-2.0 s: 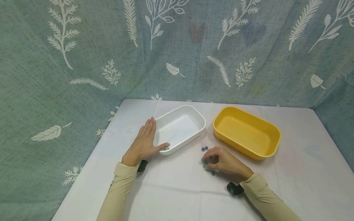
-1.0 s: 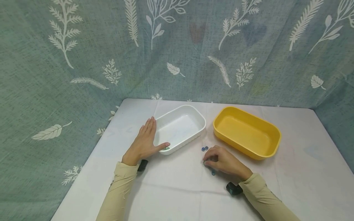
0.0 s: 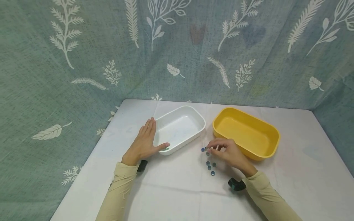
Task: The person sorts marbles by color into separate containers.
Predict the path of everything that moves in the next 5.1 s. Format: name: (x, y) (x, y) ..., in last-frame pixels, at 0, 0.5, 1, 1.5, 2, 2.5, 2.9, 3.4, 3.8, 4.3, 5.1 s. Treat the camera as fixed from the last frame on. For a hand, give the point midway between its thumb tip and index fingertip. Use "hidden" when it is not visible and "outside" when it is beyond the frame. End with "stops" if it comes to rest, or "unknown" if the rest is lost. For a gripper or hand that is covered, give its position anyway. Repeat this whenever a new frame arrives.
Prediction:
green glass marble: (207, 149) (206, 143) (202, 135) (197, 128) (192, 124) (186, 123) (183, 123) (179, 124) (177, 126) (176, 127) (176, 147)
right hand: (201, 150) (199, 144) (195, 136) (191, 129) (186, 124) (180, 123) (176, 122) (172, 123) (169, 126) stops

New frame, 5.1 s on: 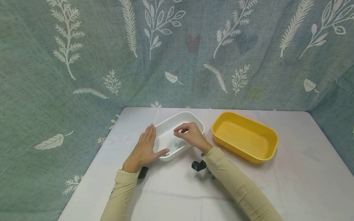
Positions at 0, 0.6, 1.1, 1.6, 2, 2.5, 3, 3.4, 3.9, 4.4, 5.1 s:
right hand: (168, 133) (175, 127) (198, 121) (228, 121) (248, 122) (256, 124) (256, 128) (254, 131) stops

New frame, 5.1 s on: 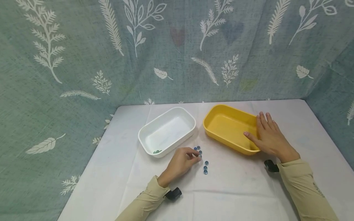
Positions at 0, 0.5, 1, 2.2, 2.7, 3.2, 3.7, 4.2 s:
blue glass marble: (200, 156) (202, 146) (207, 130) (220, 115) (221, 114) (220, 114) (257, 134) (257, 134)
left hand: (194, 157) (196, 147) (201, 132) (213, 116) (214, 115) (213, 114) (211, 113) (207, 114)

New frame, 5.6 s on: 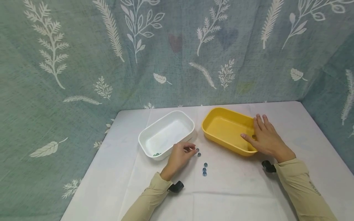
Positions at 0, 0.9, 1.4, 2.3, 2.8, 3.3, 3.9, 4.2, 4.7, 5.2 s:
blue glass marble: hidden (194, 151) (194, 151) (197, 144) (202, 138) (210, 130) (216, 123) (218, 121) stops
left hand: (190, 148) (189, 151) (189, 152) (192, 145) (197, 139) (204, 131) (210, 124) (212, 122) stops

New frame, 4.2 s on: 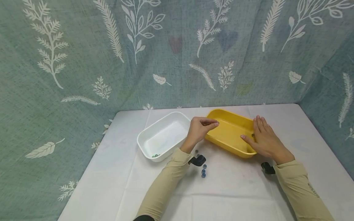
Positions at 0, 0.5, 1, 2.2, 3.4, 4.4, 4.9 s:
blue glass marble: (218, 123) (220, 122) (219, 121) (218, 121) (210, 135) stops
left hand: (211, 123) (213, 122) (213, 122) (212, 120) (204, 122) (193, 144) (191, 151)

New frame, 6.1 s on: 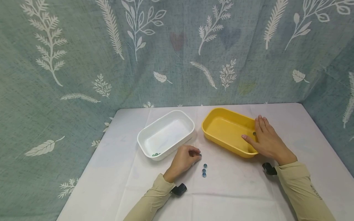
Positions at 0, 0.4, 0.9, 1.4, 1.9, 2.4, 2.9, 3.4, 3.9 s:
blue-green glass marble: (200, 155) (199, 154) (199, 154) (199, 148) (202, 139) (205, 132) (207, 128) (210, 124) (217, 118)
left hand: (194, 155) (194, 156) (193, 155) (193, 148) (196, 139) (199, 133) (200, 128) (204, 124) (209, 119)

